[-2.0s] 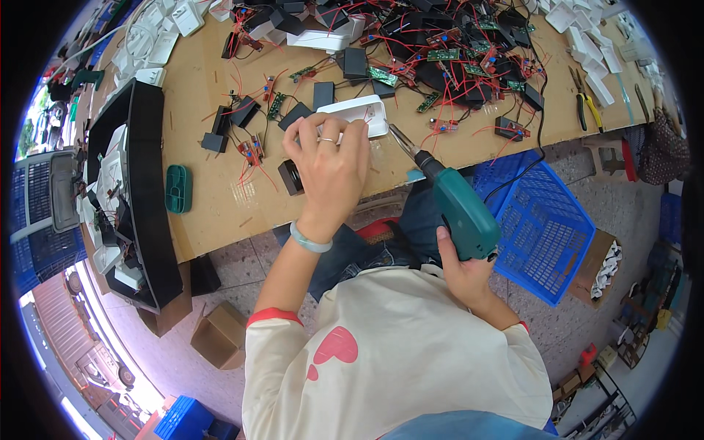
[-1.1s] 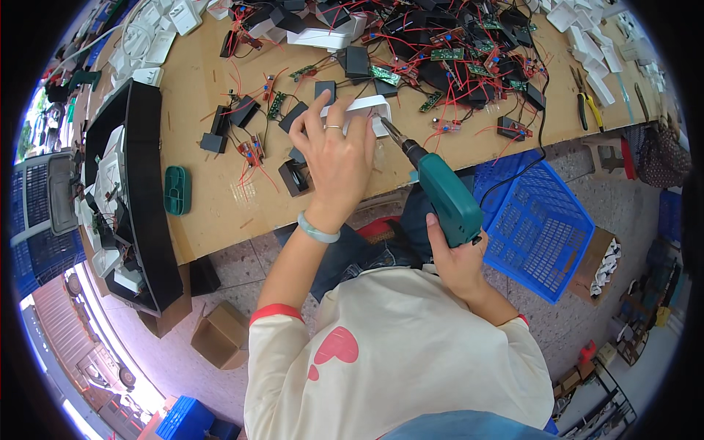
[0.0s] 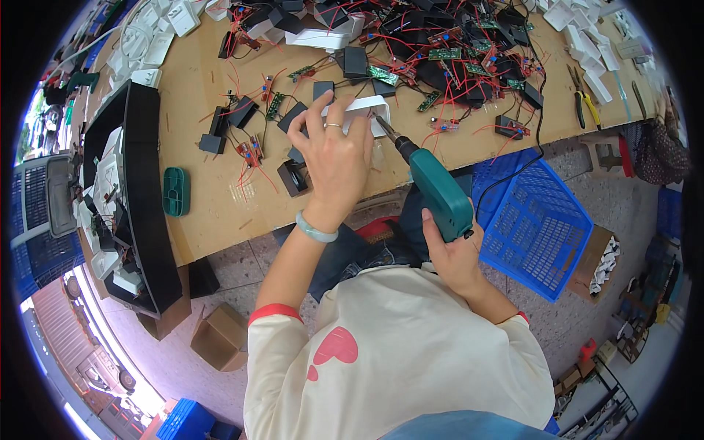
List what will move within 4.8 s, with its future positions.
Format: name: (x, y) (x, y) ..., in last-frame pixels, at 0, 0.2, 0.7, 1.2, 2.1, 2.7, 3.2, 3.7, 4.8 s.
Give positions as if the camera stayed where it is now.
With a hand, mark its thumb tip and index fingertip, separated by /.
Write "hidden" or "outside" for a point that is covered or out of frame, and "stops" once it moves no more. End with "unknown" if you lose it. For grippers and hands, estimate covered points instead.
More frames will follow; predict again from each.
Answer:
green soldering gun: (438, 189) (439, 189) (438, 189) (440, 191) (473, 202) (477, 201) (494, 189) (493, 174) (525, 156)
white plastic casing: (361, 117) (361, 117) (360, 116) (361, 116) (361, 116) (359, 116) (62, 193) hidden hidden
wired circuit board with black boxes: (294, 176) (294, 176) (293, 176) (294, 175) (294, 176) (292, 177) (102, 178) hidden hidden
left hand: (366, 125)/(363, 122) (366, 125)/(363, 122) (367, 126)/(364, 122) (367, 126)/(364, 123) (367, 125)/(359, 122) (357, 121)/(351, 113) (62, 197)/(67, 188) (95, 130)/(84, 137) (374, 153)/(324, 126)
right hand: (426, 214)/(438, 195) (425, 215)/(437, 197) (426, 217)/(437, 199) (429, 219)/(439, 203) (446, 227)/(456, 213) (449, 225)/(458, 211) (464, 211)/(468, 201) (465, 195)/(467, 190) (492, 176)/(494, 168)

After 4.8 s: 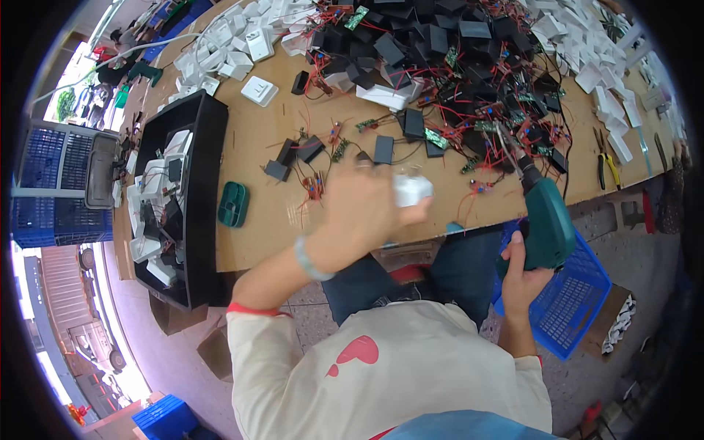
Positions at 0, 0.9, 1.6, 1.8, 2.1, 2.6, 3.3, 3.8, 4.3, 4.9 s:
green soldering gun: (547, 218) (539, 224) (530, 232) (524, 240) (509, 268) (484, 268) (478, 259) (471, 251) stops
wired circuit board with black boxes: (358, 163) (358, 163) (326, 160) (320, 170) (329, 167) (337, 176) (339, 188) stops
left hand: (423, 204)/(383, 174) (314, 138)/(293, 143) (308, 140)/(314, 138) (359, 178)/(354, 161) (359, 194)/(357, 185) (406, 207)/(409, 194) (408, 193)/(403, 192) (410, 187)/(407, 183) stops
right hand: (518, 234)/(520, 227) (509, 243)/(510, 236) (498, 254)/(504, 240) (493, 259)/(498, 250) (482, 282)/(489, 273) (464, 287)/(474, 274) (460, 278)/(472, 264) (456, 269)/(468, 255) stops

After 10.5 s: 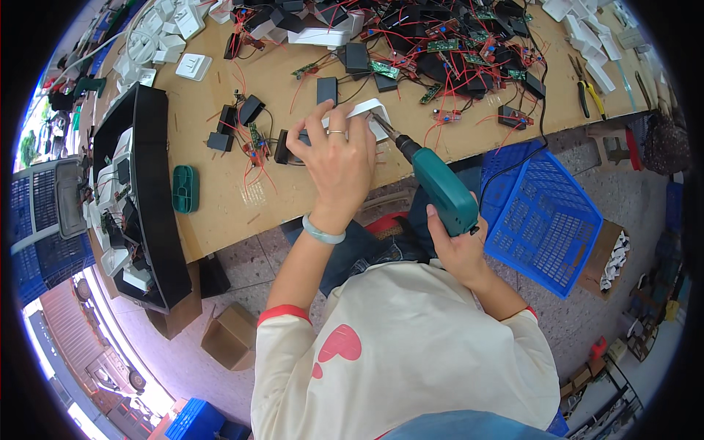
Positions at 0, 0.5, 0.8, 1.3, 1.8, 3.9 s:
green soldering gun: (442, 187) (444, 188) (447, 190) (472, 201) (478, 205) (449, 199)
left hand: (363, 126)/(360, 120) (362, 126)/(359, 122) (362, 126)/(359, 122) (362, 126)/(359, 121) (362, 128)/(359, 123) (367, 139)/(361, 138)
right hand: (429, 210)/(440, 190) (430, 210)/(441, 191) (431, 215)/(442, 197) (446, 226)/(453, 216) (449, 227)/(455, 219) (434, 221)/(444, 204)

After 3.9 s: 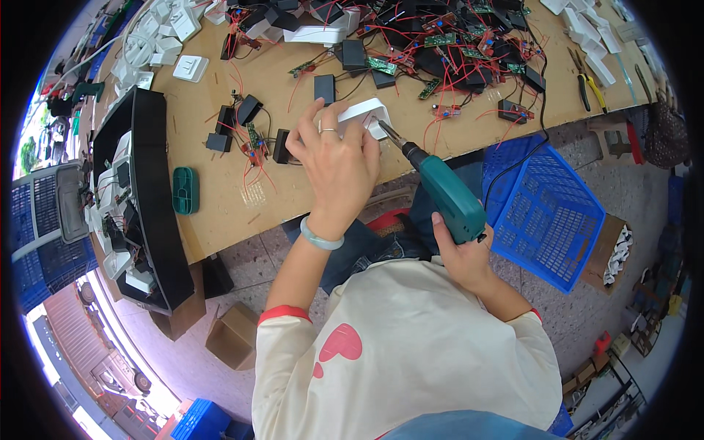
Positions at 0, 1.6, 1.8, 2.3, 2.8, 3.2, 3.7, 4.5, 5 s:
green soldering gun: (450, 195) (444, 192) (445, 192) (454, 197) (474, 204) (481, 205) (494, 194) (495, 174) (504, 179)
white plastic casing: (361, 121) (362, 120) (362, 120) (362, 120) (363, 120) (361, 120) (326, 114) (96, 190) hidden
wired circuit board with black boxes: (282, 147) (281, 148) (281, 148) (282, 147) (282, 147) (282, 148) (257, 157) hidden hidden
right hand: (435, 218)/(445, 200) (434, 214)/(443, 195) (434, 215)/(444, 196) (439, 220)/(449, 202) (450, 226)/(458, 214) (453, 227)/(458, 218) (463, 216)/(470, 203) (470, 198)/(471, 188) (478, 199)/(479, 191)

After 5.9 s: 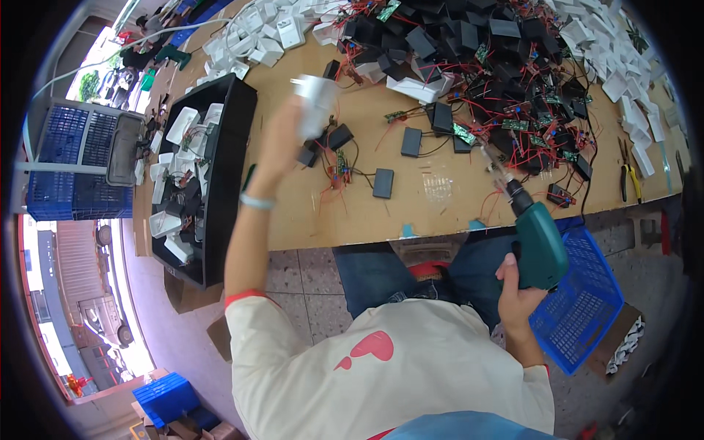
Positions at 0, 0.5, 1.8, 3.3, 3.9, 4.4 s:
green soldering gun: (539, 241) (560, 241) (557, 257) (534, 268) (511, 250) (503, 240)
white plastic casing: (315, 104) (446, 182) (438, 177) (438, 177) (441, 172) (442, 173)
wired circuit board with black boxes: (342, 172) (342, 172) (342, 200) (388, 205) (386, 228) (383, 227)
left hand: (298, 100)/(316, 104) (446, 168)/(428, 173) (398, 169)/(401, 164) (443, 203)/(445, 197) (442, 178)/(440, 171) (442, 179)/(441, 172)
right hand: (509, 256)/(519, 239) (527, 255)/(537, 235) (523, 268)/(533, 250) (507, 283)/(514, 269) (492, 267)/(502, 254) (488, 258)/(498, 245)

